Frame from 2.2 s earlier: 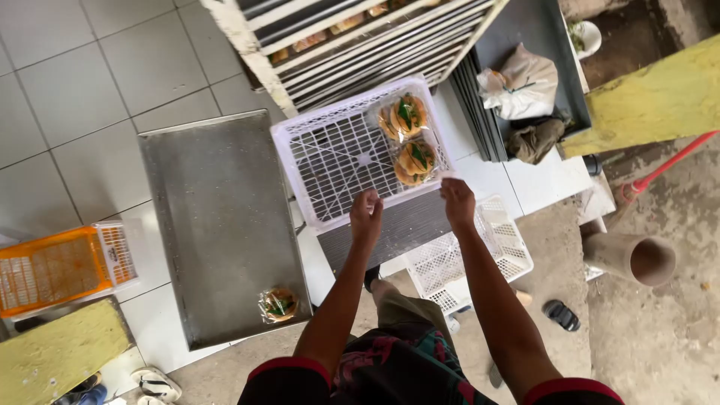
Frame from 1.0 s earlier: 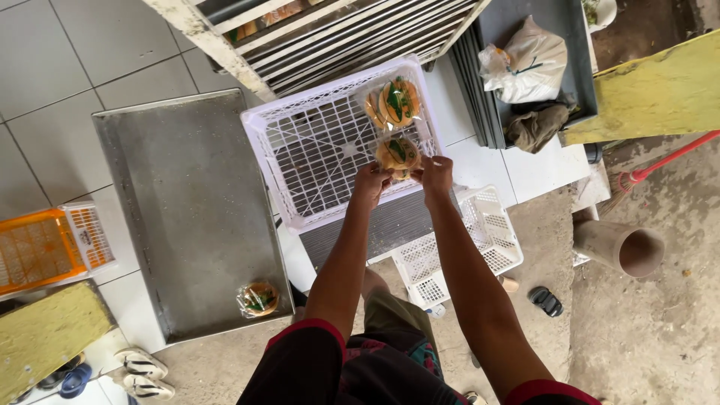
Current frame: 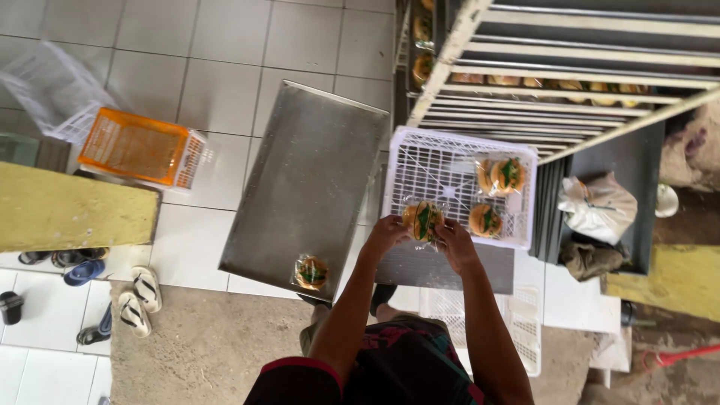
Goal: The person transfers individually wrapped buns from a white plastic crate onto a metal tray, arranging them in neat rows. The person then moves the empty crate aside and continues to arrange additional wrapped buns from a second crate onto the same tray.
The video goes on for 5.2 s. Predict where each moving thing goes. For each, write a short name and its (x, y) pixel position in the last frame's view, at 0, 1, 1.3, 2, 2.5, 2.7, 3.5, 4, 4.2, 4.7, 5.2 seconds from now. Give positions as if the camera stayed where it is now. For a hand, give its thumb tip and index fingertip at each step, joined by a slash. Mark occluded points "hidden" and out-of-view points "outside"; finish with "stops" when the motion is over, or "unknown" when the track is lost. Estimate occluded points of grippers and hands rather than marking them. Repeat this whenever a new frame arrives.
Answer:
wrapped bun with green label: (422, 220) (290, 239) (289, 236) (270, 233) (280, 249) stops
wrapped bun with green label: (507, 174) (507, 174) (507, 174) (507, 174) (507, 174) (507, 174) (507, 174) (507, 174) (505, 160) (506, 165) (498, 192)
left hand: (412, 228)/(404, 220) (284, 247)/(275, 236) (286, 248)/(280, 249) (279, 249)/(275, 256) (283, 249)/(284, 258) (308, 247)/(306, 257) (457, 190)/(451, 193) (494, 171)/(476, 173) (492, 175)/(476, 177) (492, 171)/(483, 178) (491, 179)/(478, 183)
right hand: (435, 224)/(439, 219) (302, 237)/(311, 240) (293, 229)/(302, 224) (272, 224)/(273, 215) (325, 226)/(325, 217) (366, 241)/(369, 230) (521, 211)/(516, 211) (519, 179)/(510, 182) (521, 179)/(511, 182) (517, 185)/(514, 186) (512, 208)/(515, 214)

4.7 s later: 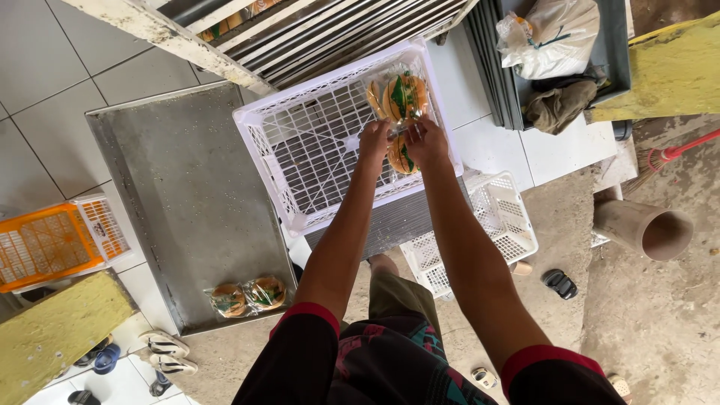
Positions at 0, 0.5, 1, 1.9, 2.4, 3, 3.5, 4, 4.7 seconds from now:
wrapped bun with green label: (404, 98) (398, 155) (356, 213) (210, 269) (178, 282) (185, 278) (193, 289) stops
left hand: (388, 119)/(386, 123) (385, 141)/(378, 143) (345, 206)/(337, 199) (196, 276)/(199, 278) (155, 303)/(165, 303) (158, 300)/(173, 296) (172, 307)/(187, 300) (231, 284)/(241, 280) (350, 166)/(357, 164)
right hand: (428, 115)/(426, 115) (419, 172)/(425, 176) (372, 230)/(374, 217) (206, 271)/(213, 254) (180, 278)/(183, 265) (188, 274)/(189, 259) (201, 269)/(198, 258) (314, 255)/(311, 240) (425, 136)/(428, 129)

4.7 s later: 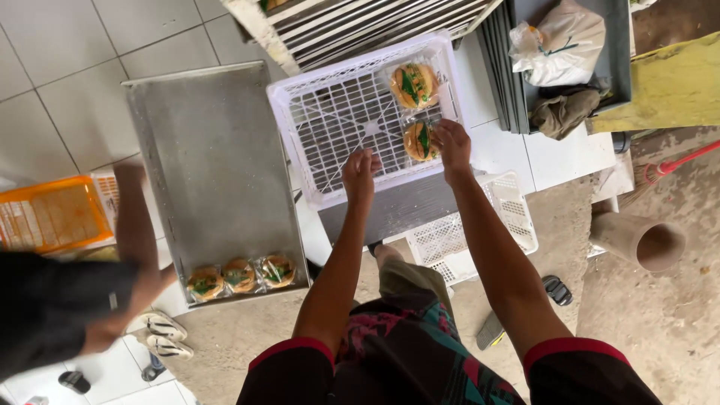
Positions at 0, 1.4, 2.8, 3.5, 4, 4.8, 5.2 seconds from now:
wrapped bun with green label: (413, 85) (381, 142) (252, 217) (257, 235) stops
wrapped bun with green label: (422, 141) (422, 141) (422, 141) (422, 141) (422, 141) (417, 155) (418, 159)
left hand: (368, 152)/(373, 152) (379, 148)/(367, 138) (281, 235)/(268, 226) (263, 228)/(272, 224) (361, 171)/(363, 164) (412, 151)/(400, 150) (410, 152)/(398, 153)
right hand: (438, 127)/(440, 122) (393, 136)/(403, 135) (255, 214)/(249, 201) (316, 209)/(311, 202) (426, 153)/(430, 140) (419, 146)/(434, 137) (418, 147)/(437, 140)

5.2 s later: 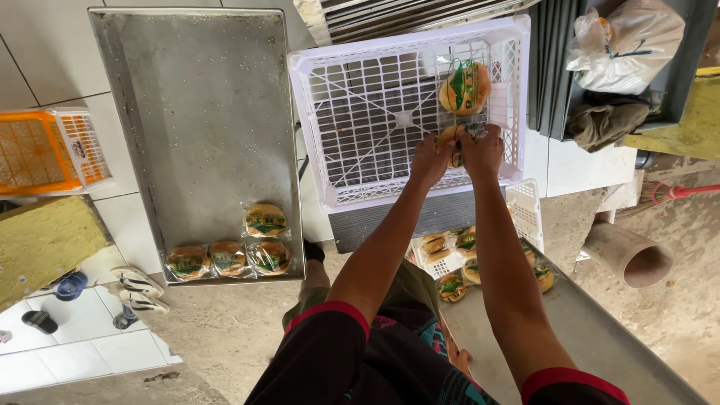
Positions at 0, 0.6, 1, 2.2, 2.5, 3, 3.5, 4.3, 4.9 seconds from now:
wrapped bun with green label: (454, 144) (452, 158) (398, 166) (212, 180) (217, 178) (234, 196) stops
wrapped bun with green label: (465, 88) (465, 88) (465, 88) (465, 88) (465, 88) (465, 88) (465, 88) (465, 88) (458, 57)
left hand: (454, 142)/(436, 137) (447, 168)/(436, 156) (383, 181)/(370, 165) (219, 193)/(214, 195) (230, 189)/(228, 188) (230, 210)/(235, 210) (306, 224)/(310, 220) (436, 91)/(430, 85) (449, 68)/(422, 60)
right hand: (461, 135)/(484, 129) (466, 143)/(485, 141) (413, 154)/(428, 140) (199, 177)/(204, 159) (197, 178)/(204, 162) (228, 202)/(230, 188) (365, 235)/(367, 223) (499, 79)/(506, 67) (476, 62)/(501, 42)

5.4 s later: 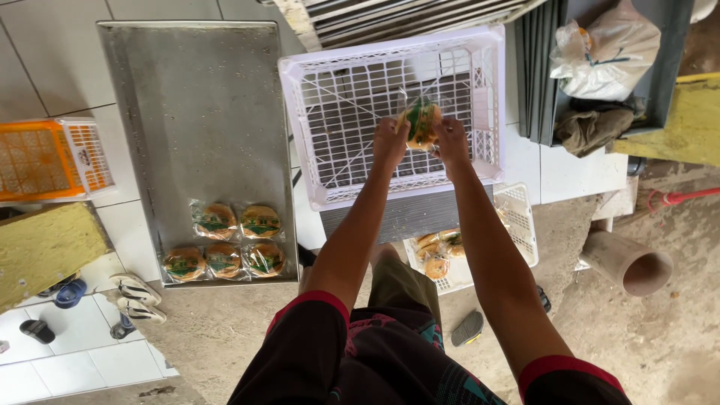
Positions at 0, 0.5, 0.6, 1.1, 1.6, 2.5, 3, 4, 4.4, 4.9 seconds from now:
wrapped bun with green label: (420, 123) (393, 141) (361, 149) (190, 209) (176, 225) (189, 227) stops
left hand: (410, 123)/(399, 126) (383, 162)/(366, 137) (350, 176)/(328, 149) (197, 229)/(185, 221) (178, 237)/(182, 238) (187, 253)/(196, 246) (224, 305)/(232, 300) (264, 299)/(267, 293) (261, 327)/(266, 325) (280, 315)/(272, 309)
right hand: (435, 120)/(442, 121) (409, 150)/(417, 144) (378, 160)/(385, 151) (180, 216)/(190, 192) (170, 226)/(173, 207) (190, 234)/(192, 218) (350, 268)/(359, 257) (383, 291)/(388, 280) (403, 294)/(401, 285) (412, 269)/(411, 260)

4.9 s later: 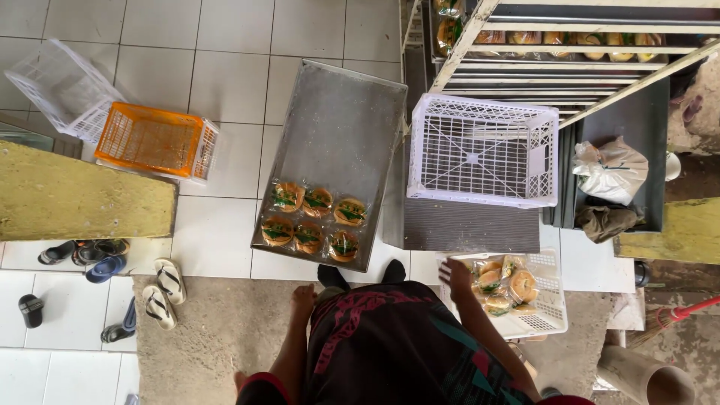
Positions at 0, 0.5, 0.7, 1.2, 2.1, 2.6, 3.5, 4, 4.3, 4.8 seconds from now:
white plastic crate: (483, 152) (483, 152) (483, 152) (475, 153) (388, 168) (308, 203) (239, 154) (229, 108) (234, 90) (233, 63)
left hand: (322, 295)/(317, 286) (386, 207)/(385, 213) (416, 181)/(410, 182) (415, 166)/(408, 162) (326, 213)/(316, 210) (253, 283)/(244, 281) (155, 218)/(147, 218) (135, 136)/(128, 139) (139, 103)/(134, 105) (146, 78)/(143, 84)
right hand: (452, 258)/(449, 258) (489, 191)/(488, 204) (506, 188)/(509, 208) (541, 189)/(551, 187) (470, 180)/(479, 179) (383, 187)/(391, 181) (293, 144)/(303, 137) (286, 105)/(293, 99) (289, 93)/(295, 88) (282, 50)/(289, 44)

